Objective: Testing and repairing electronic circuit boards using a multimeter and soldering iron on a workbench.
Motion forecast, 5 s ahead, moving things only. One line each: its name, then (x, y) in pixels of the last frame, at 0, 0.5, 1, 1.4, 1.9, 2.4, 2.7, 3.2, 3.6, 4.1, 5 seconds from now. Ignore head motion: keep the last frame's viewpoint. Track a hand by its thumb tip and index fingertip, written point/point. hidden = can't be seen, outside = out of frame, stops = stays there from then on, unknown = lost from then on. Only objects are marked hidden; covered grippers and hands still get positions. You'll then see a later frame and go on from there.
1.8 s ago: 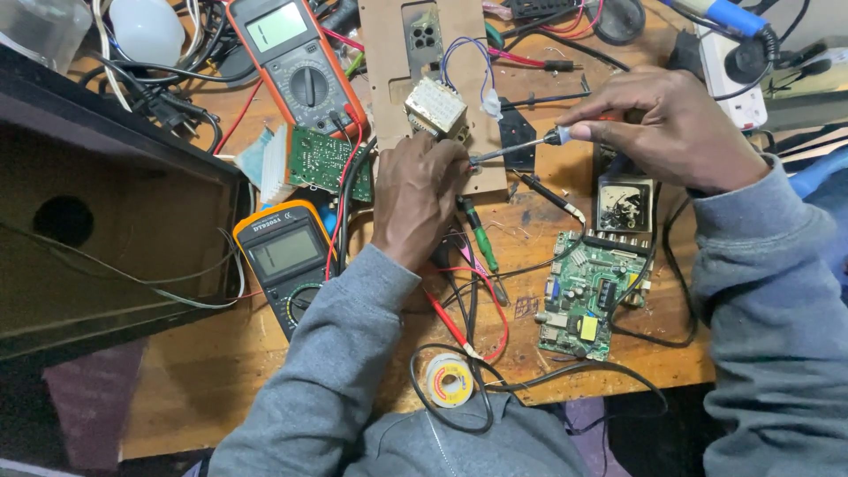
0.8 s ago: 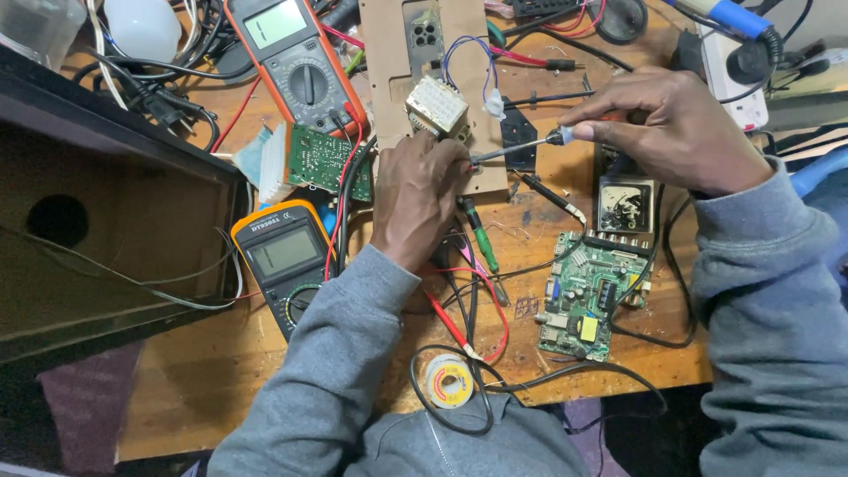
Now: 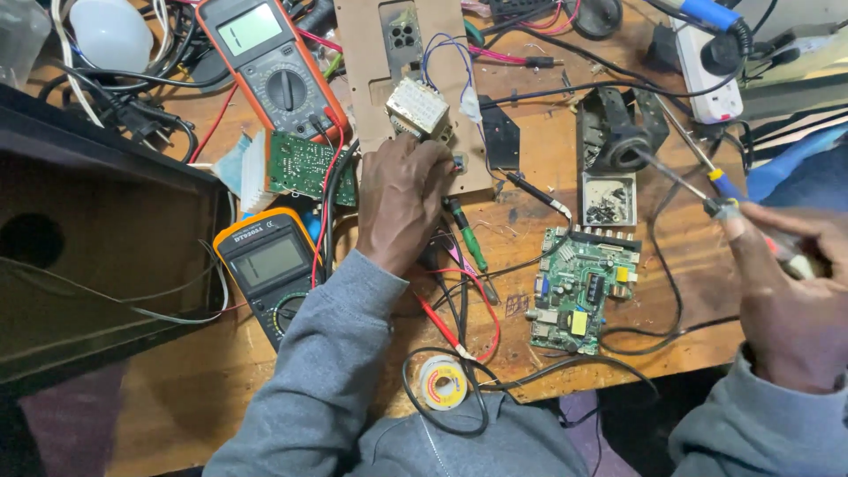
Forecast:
soldering iron with clear handle: (731, 216) (651, 201) (642, 209) (642, 209) (642, 209) (638, 208) (636, 208) (714, 236) (549, 209) (552, 189) (548, 184)
short piece of solder wire: (498, 229) (498, 229) (490, 227) (468, 184) (470, 180) (530, 188) hidden hidden hidden hidden hidden
left hand: (449, 158)/(443, 160) (450, 160)/(445, 163) (453, 165)/(448, 168) (451, 163)/(449, 170) (450, 162)/(448, 169) (448, 163)/(445, 162) (452, 162)/(447, 165) (451, 167)/(449, 178) (452, 174)/(456, 171) (448, 163)/(457, 158) (455, 165)/(452, 168)
right hand: (735, 210)/(753, 205) (654, 203)/(666, 195) (505, 229)/(503, 223) (478, 191)/(472, 171) (476, 192)/(473, 168) (547, 192)/(559, 188) (628, 221)/(660, 207) (705, 244)/(710, 211) (547, 207)/(547, 184) (543, 191)/(552, 169) (540, 188)/(549, 166)

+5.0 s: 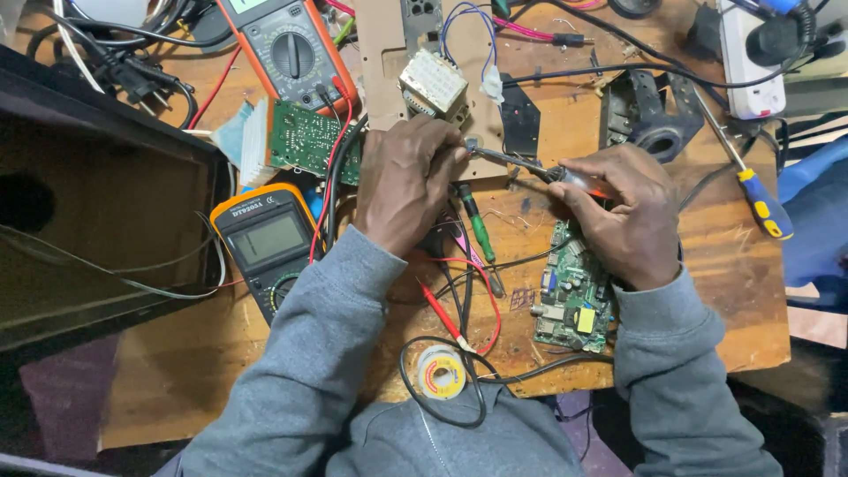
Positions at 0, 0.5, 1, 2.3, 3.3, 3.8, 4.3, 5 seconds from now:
soldering iron with clear handle: (564, 176) (566, 174) (567, 171) (569, 173) (569, 174) (746, 221) (692, 196) (669, 189)
right hand: (555, 180)/(567, 157) (555, 177)/(564, 156) (554, 173)/(564, 156) (555, 171)/(566, 156) (556, 172)/(566, 157) (741, 224)/(768, 216) (714, 212)/(711, 212) (536, 260)/(527, 252)

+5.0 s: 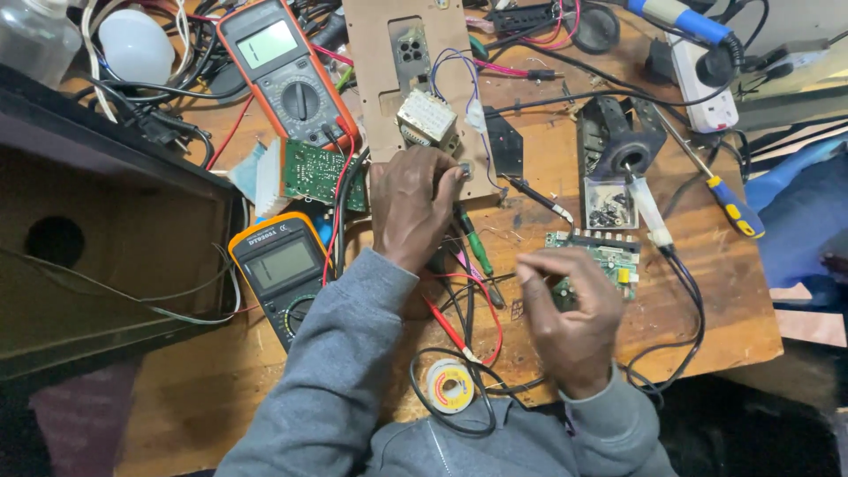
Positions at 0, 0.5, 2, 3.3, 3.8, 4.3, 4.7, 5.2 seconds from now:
short piece of solder wire: hidden hidden hidden (455, 262) (499, 231) (496, 280) (540, 233) (515, 244)
left hand: (459, 173)/(452, 174) (464, 173)/(455, 171) (455, 167)/(451, 181) (370, 230)/(376, 220) (364, 287)/(363, 272) (391, 278)/(393, 271) (380, 291)/(383, 281) (363, 319)/(369, 309)
right hand: (528, 265)/(520, 258) (447, 295)/(439, 287) (445, 295)/(442, 287) (460, 282)/(455, 274) (491, 238)/(500, 211) (507, 285)/(506, 281) (554, 238)/(553, 229) (537, 267)/(536, 257)

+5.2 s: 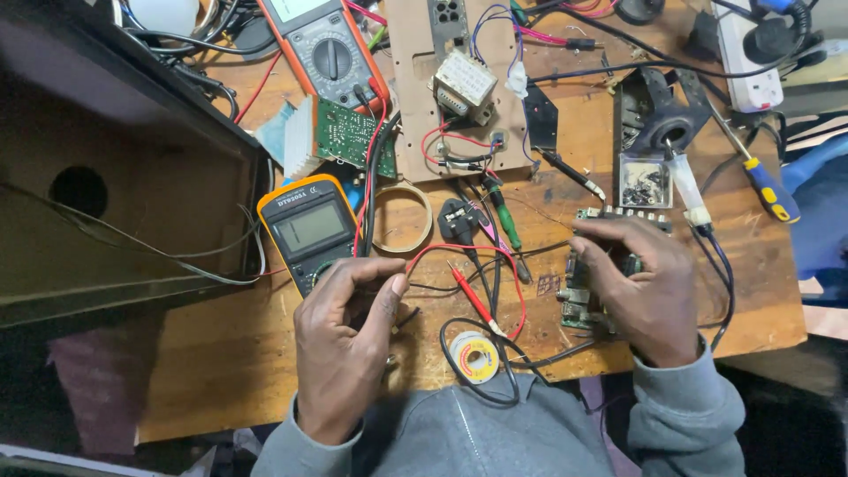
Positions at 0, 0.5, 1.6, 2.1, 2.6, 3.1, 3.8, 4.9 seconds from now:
red multimeter probe: (473, 295) (473, 295) (720, 288) (505, 234) (500, 259) (495, 261) (494, 263) (564, 192)
black multimeter probe: (571, 172) (571, 172) (623, 212) (453, 261) (451, 248) (447, 242) (452, 236) (458, 235)
left hand: (401, 279)/(406, 271) (407, 294)/(413, 285) (602, 203)/(623, 190) (456, 267)/(447, 236) (455, 253)/(450, 221) (454, 253)/(451, 225) (460, 249)/(452, 226) (458, 248)/(456, 220)
right hand: (574, 237)/(573, 226) (493, 281)/(505, 286) (725, 292)/(709, 261) (500, 233)/(501, 215) (481, 237)/(485, 226) (477, 237)/(479, 228) (477, 240)/(477, 231) (562, 188)/(564, 181)

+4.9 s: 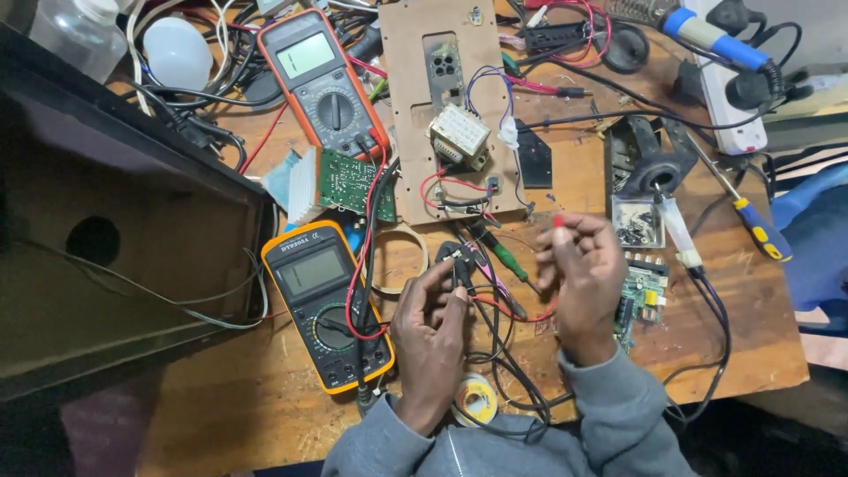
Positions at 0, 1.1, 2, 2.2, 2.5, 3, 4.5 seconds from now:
red multimeter probe: (558, 236) (511, 256) (497, 290) (495, 291) (493, 292) (478, 360) hidden
left hand: (456, 292)/(454, 264) (450, 290)/(447, 269) (451, 290)/(447, 269) (451, 287)/(447, 271) (452, 286)/(448, 270) (455, 345)/(471, 326) (437, 277)/(423, 231)
right hand: (556, 232)/(557, 226) (514, 255)/(506, 251) (471, 271)/(469, 265) (470, 272)/(468, 264) (469, 270)/(467, 266) (477, 352)/(462, 333) unknown

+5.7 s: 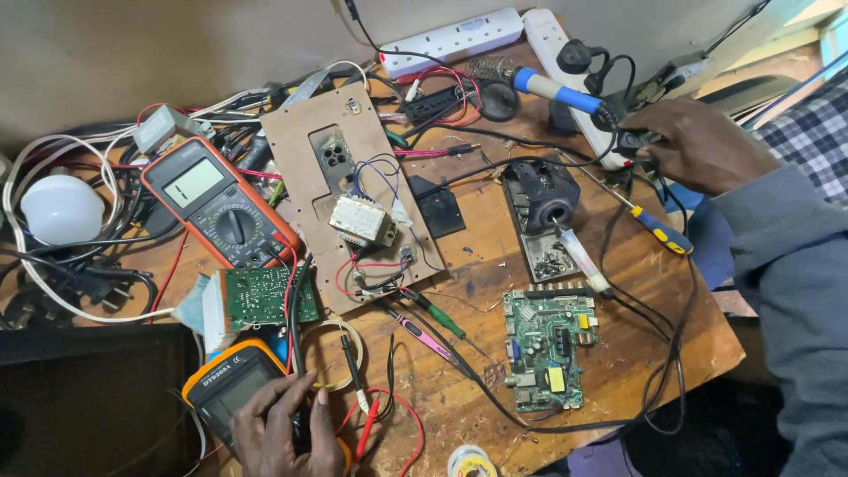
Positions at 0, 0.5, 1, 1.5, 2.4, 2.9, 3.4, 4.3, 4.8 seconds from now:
black three-pin mains plug: (633, 136) (627, 140) (625, 143) (624, 146) (623, 147) (611, 164) stops
left hand: (321, 390)/(313, 373) (316, 390)/(310, 374) (390, 227)/(334, 198) (392, 221)/(346, 199) (393, 221)/(347, 202) (389, 239)/(343, 214) (246, 468)/(253, 453) (235, 233)/(212, 237) (231, 244)/(233, 228)
right hand: (647, 151)/(624, 121) (618, 163)/(625, 134) (629, 157)/(631, 129) (629, 162)/(627, 130) (625, 161)/(627, 133) (644, 158)/(637, 127) (378, 474)/(394, 460) (364, 437)/(363, 442) (364, 440)/(364, 444)

